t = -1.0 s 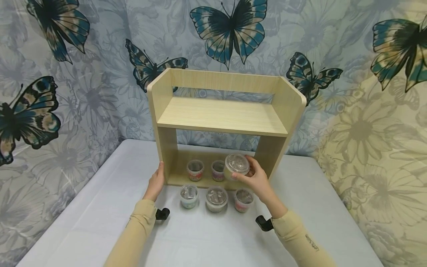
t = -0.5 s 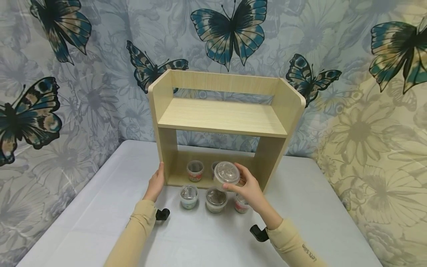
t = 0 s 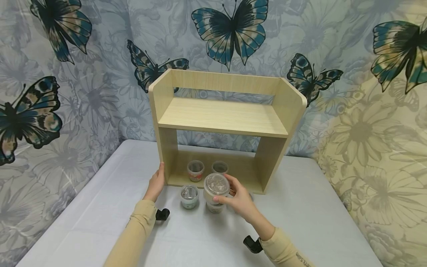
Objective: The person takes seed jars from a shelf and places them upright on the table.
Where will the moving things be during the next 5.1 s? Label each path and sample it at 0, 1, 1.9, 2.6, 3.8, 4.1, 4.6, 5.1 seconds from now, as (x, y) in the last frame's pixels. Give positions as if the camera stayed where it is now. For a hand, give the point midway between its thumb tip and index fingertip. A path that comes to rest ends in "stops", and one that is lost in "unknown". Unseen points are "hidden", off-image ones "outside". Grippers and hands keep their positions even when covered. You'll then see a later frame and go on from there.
large clear seed jar: (216, 188) (193, 213) (187, 221) stops
right hand: (225, 186) (200, 211) (193, 219) (192, 221) (192, 222) (196, 218) (208, 199) (222, 178)

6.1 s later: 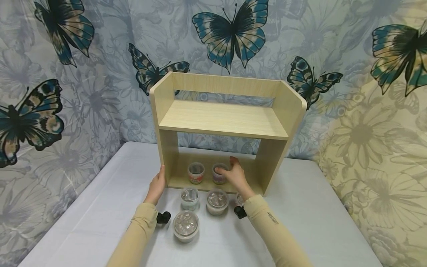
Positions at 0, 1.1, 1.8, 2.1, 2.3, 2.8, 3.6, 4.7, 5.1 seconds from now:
small seed jar with purple label: (220, 174) (220, 174) (220, 173) (220, 174) (219, 173) (221, 172) (216, 170) (218, 198) (219, 207)
right hand: (229, 163) (228, 170) (226, 172) (226, 172) (226, 171) (226, 169) (222, 166) (225, 197) (225, 205)

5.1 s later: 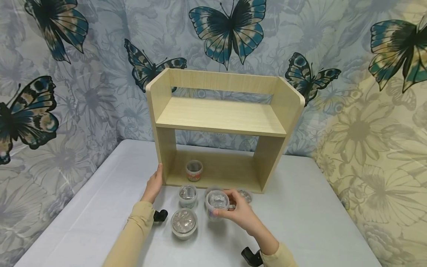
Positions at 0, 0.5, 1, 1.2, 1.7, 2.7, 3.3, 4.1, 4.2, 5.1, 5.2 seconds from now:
small seed jar with purple label: (218, 205) (217, 214) (217, 221) (217, 223) stops
right hand: (223, 203) (223, 212) (223, 219) (222, 221) (223, 223) (223, 225) (226, 214) (224, 180) (223, 176) (216, 159) (215, 158)

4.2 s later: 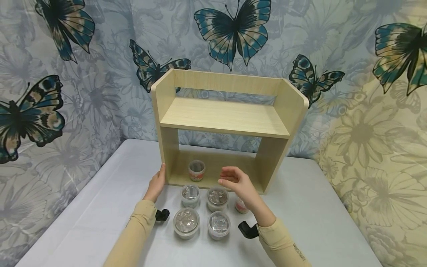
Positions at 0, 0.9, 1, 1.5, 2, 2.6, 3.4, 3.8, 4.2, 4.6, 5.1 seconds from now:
small seed jar with red label: (196, 171) (196, 171) (196, 171) (196, 171) (196, 171) (196, 170) (196, 170) (196, 170) (202, 168) (211, 166) (213, 169)
right hand: (226, 176) (219, 159) (218, 159) (212, 159) (207, 163) (204, 166) (202, 169) (203, 169) (208, 165) (215, 164) (219, 168)

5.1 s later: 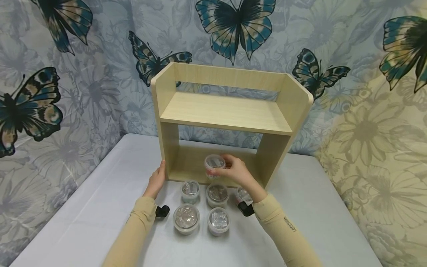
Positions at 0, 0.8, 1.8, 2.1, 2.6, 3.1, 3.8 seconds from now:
small seed jar with red label: (214, 166) (226, 179) (244, 203) (246, 211) (247, 217) (249, 221) (249, 221)
right hand: (220, 165) (234, 177) (253, 202) (254, 209) (255, 215) (257, 219) (257, 221)

